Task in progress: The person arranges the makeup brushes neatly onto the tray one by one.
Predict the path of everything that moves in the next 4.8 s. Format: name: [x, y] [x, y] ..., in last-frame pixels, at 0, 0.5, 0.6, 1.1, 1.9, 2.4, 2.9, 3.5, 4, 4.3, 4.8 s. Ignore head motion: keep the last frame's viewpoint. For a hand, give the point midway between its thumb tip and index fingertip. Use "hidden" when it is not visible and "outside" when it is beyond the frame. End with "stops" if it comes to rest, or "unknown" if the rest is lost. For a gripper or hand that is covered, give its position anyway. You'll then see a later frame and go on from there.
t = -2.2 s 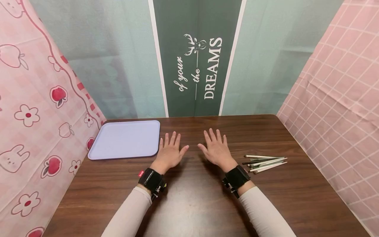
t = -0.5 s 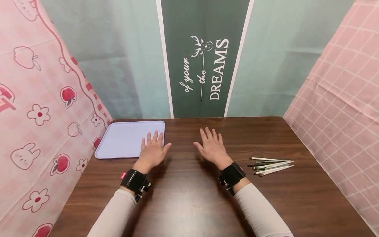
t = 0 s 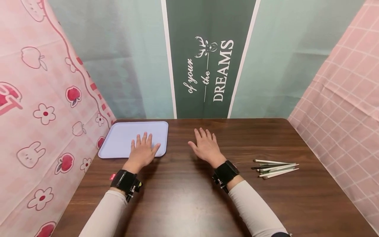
left hand: [157, 139] [141, 138] [138, 138] [129, 137] [115, 140] [112, 142] [109, 144] [107, 150] stops
right hand: [196, 136] [188, 136] [187, 136] [180, 138] [171, 141] [169, 141] [168, 145] [168, 149] [169, 151] [169, 151] [172, 152]

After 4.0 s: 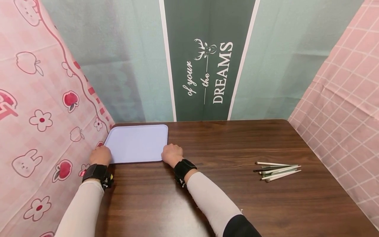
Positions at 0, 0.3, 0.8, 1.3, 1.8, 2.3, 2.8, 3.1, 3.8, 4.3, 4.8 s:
lavender plastic tray: [136, 144] [136, 144] [138, 145] [143, 149] [148, 152] [155, 155] [163, 159] [169, 160] [179, 163] [185, 164] [192, 166]
left hand: [103, 153] [103, 154] [104, 155] [108, 157] [112, 160] [119, 165] [127, 170] [132, 174] [142, 176] [148, 175] [157, 174]
right hand: [169, 154] [169, 154] [173, 156] [179, 159] [186, 163] [194, 169] [203, 174] [209, 177] [222, 181] [229, 182] [237, 184]

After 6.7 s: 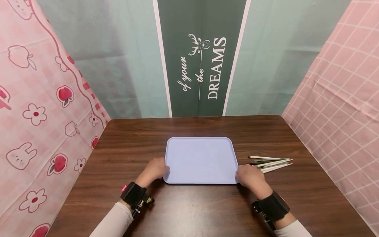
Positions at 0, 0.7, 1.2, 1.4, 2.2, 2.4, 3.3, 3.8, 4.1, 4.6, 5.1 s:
white makeup brush: [275, 169] [275, 169] [275, 169] [275, 169] [274, 170] [275, 171] [274, 170] [269, 168] [260, 166] [239, 161] [225, 160]
right hand: [246, 178] [246, 177] [266, 174] [274, 174] [276, 173] [276, 174] [276, 173] [267, 169] [258, 166] [239, 160] [227, 157]

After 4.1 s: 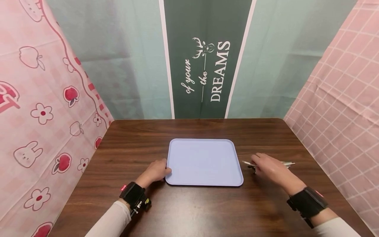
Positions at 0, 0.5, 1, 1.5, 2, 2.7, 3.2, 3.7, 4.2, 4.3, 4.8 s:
white makeup brush: [262, 168] [241, 163] [228, 162] [213, 163] [203, 162] [189, 160] [179, 159] [175, 159] stops
right hand: [261, 168] [242, 162] [230, 159] [218, 158] [207, 157] [193, 156] [183, 155] [179, 154] stops

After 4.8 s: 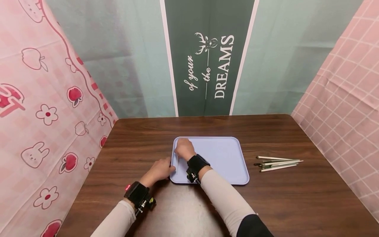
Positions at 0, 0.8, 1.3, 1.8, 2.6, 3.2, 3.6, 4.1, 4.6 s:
right hand: [181, 153] [187, 150] [193, 151] [202, 151] [221, 153] [235, 157] [245, 161] [259, 166] [274, 169]

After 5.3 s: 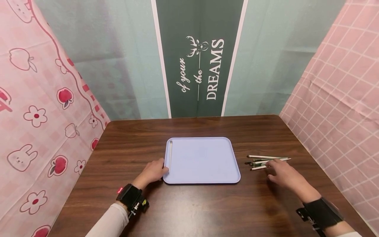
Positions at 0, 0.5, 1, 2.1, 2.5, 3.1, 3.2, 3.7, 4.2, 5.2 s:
white makeup brush: [268, 167] [268, 167] [268, 167] [269, 170] [264, 167] [253, 163] [252, 163] [241, 164] [233, 162] [214, 158]
right hand: [273, 173] [273, 173] [273, 172] [273, 172] [268, 168] [256, 164] [254, 163] [243, 162] [235, 160] [218, 158]

